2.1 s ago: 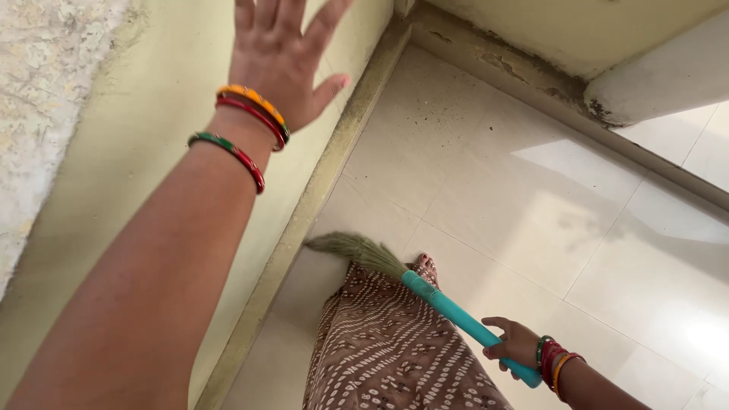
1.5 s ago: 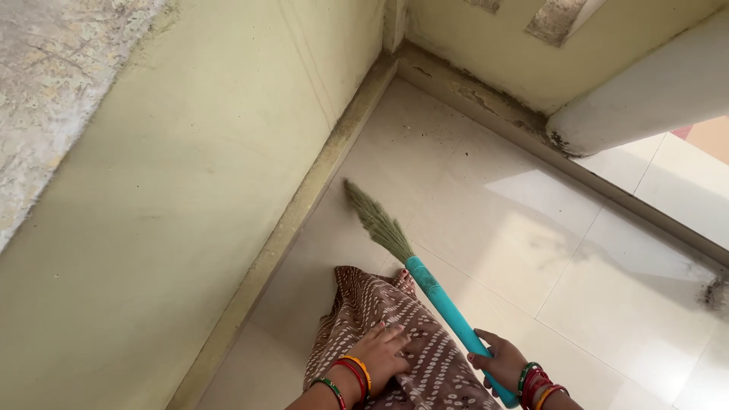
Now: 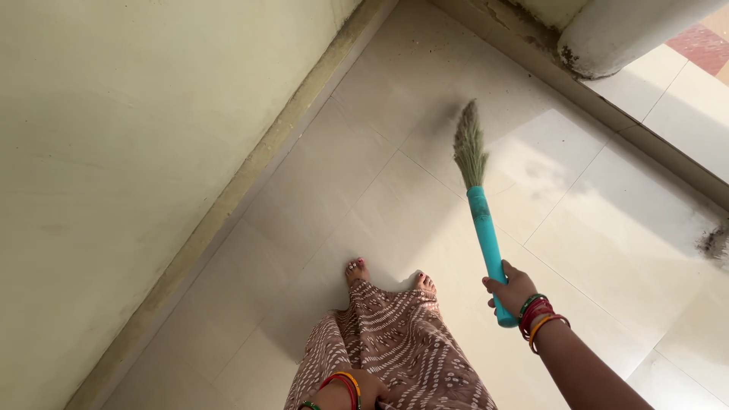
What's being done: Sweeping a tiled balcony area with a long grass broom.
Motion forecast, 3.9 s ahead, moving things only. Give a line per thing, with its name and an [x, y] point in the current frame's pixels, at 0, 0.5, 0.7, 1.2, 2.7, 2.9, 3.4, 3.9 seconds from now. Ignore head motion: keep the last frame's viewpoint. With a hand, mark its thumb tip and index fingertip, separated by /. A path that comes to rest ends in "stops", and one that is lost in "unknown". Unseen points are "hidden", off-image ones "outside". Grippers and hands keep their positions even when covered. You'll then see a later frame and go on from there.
grass broom with teal handle: [480, 210] [523, 273] [559, 232] [354, 312] [414, 159] [443, 103] [400, 125] [408, 39]
left hand: outside/[384, 402] [399, 405]/[409, 396] outside/[415, 402] outside/[397, 391] [393, 207]/[391, 176] [414, 199]/[411, 170] [390, 152]/[380, 131] [397, 173]/[385, 156]
right hand: [484, 280]/[501, 267] [568, 343]/[574, 327] [568, 296]/[577, 294] [441, 342]/[429, 317] [464, 211]/[465, 192] [474, 163]/[485, 144] [453, 158]/[454, 148] [432, 94]/[440, 87]

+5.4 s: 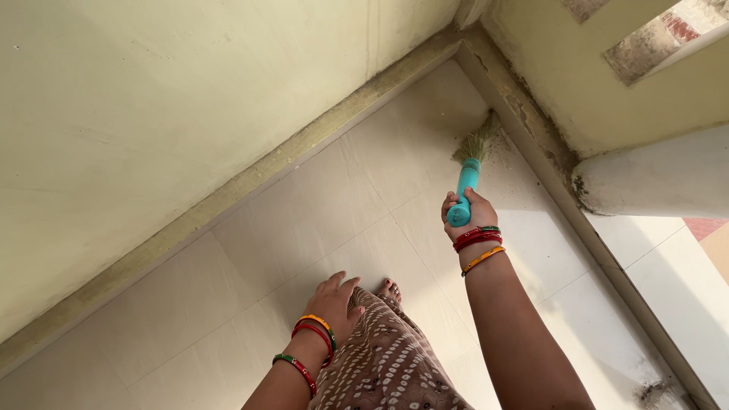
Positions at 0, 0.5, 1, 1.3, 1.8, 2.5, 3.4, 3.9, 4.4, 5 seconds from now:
grass broom with teal handle: [469, 173] [469, 184] [468, 230] [417, 198] [494, 258] [419, 135] [472, 201] [386, 191] [491, 278] [377, 298]
left hand: [359, 308]/[355, 277] [370, 312]/[368, 280] [383, 324]/[386, 291] [360, 324]/[364, 292] [351, 317]/[357, 287] [346, 306]/[346, 277] [336, 311]/[338, 280] [341, 321]/[343, 288] [338, 328]/[343, 295] [338, 342]/[346, 310]
right hand: [469, 189]/[462, 194] [475, 226]/[468, 232] [424, 293]/[449, 288] [420, 257]/[424, 249] [451, 296]/[452, 297] [390, 178]/[397, 178] [475, 236]/[466, 242] [409, 248]/[410, 241] [477, 317]/[471, 323] [395, 370]/[402, 354]

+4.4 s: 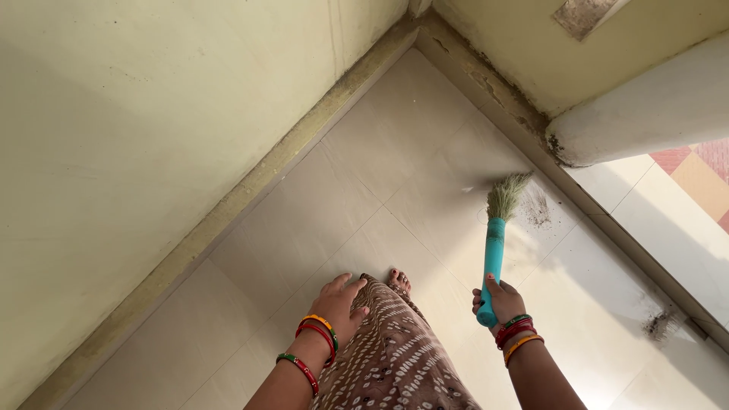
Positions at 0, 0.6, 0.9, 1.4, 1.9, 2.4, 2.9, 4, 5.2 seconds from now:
grass broom with teal handle: [494, 237] [391, 280] [491, 287] [355, 346] [475, 292] [355, 284] [455, 148] [555, 255] [494, 257]
left hand: [364, 310]/[360, 279] [366, 323]/[367, 292] [362, 333]/[365, 302] [348, 293]/[344, 262] [348, 292]/[344, 263] [381, 268]/[375, 242] [397, 242]/[388, 220] [470, 265]/[470, 240] [470, 325]/[463, 293]
right hand: [490, 275]/[485, 283] [424, 343]/[425, 329] [484, 343]/[491, 336] outside/[393, 387] [475, 370]/[493, 353] [395, 332]/[394, 307] [465, 194]/[470, 194] [542, 292]/[536, 302] [475, 332]/[489, 318]

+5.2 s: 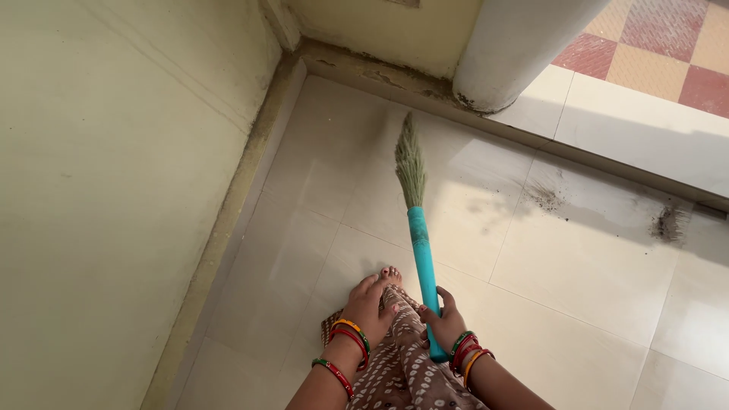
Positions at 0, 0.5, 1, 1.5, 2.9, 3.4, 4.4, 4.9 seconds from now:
grass broom with teal handle: [418, 230] [456, 247] [444, 277] [518, 289] [635, 313] [654, 291] [329, 306] [359, 149]
left hand: [394, 305]/[384, 277] [383, 345]/[370, 316] [431, 363]/[418, 333] [484, 376]/[464, 346] [605, 360]/[583, 327] [585, 353]/[565, 321] [367, 282]/[351, 269] [335, 282]/[324, 276]
right hand: [422, 307]/[439, 288] [479, 297]/[482, 289] [462, 358]/[472, 330] [547, 355]/[544, 342] outside/[669, 390] [667, 354]/[664, 347] [392, 341]/[381, 316] [384, 196]/[396, 183]

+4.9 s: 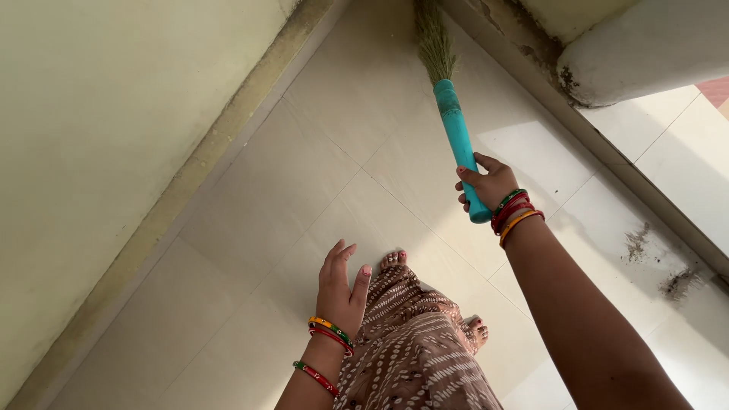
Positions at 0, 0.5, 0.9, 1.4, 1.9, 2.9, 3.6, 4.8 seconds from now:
grass broom with teal handle: [448, 100] [420, 84] [562, 231] [576, 284] [466, 264] [510, 376] [495, 401] outside
left hand: [370, 266]/[354, 247] [365, 268]/[352, 252] [420, 274]/[403, 254] [473, 316]/[452, 290] [485, 337]/[460, 305] outside/[549, 409] outside outside
right hand: [457, 175]/[472, 160] [439, 138]/[444, 133] [561, 301]/[562, 295] [536, 362]/[551, 358] [487, 337]/[482, 319] outside outside outside

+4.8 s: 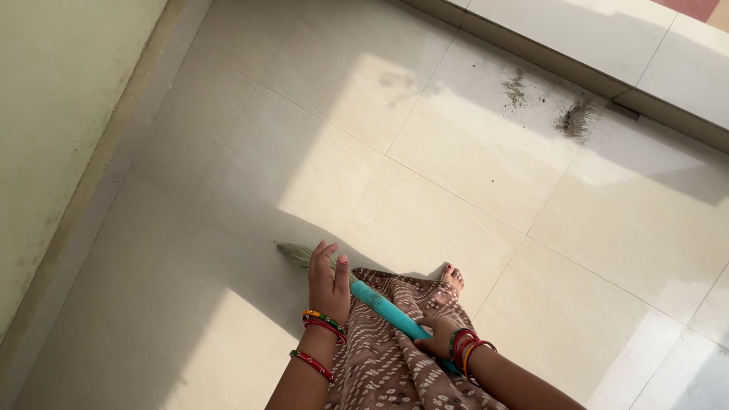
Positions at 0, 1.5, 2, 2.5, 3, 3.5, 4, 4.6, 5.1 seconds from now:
grass broom with teal handle: [367, 295] [547, 303] [521, 316] [645, 239] [594, 331] [523, 196] [305, 263] [153, 170] outside
left hand: [344, 256]/[337, 245] [399, 404]/[386, 382] [456, 363]/[435, 341] [497, 330]/[474, 311] [448, 292]/[430, 275] [291, 256]/[290, 245] [204, 259]/[211, 249] [183, 235]/[189, 245] [182, 168]/[197, 177]
right hand: [420, 339]/[421, 316] [605, 368]/[609, 344] [601, 393]/[597, 359] [699, 319]/[706, 294] [631, 350]/[627, 362] [538, 239]/[543, 245] [372, 274]/[369, 262] [197, 175]/[204, 164] [255, 27]/[267, 23]

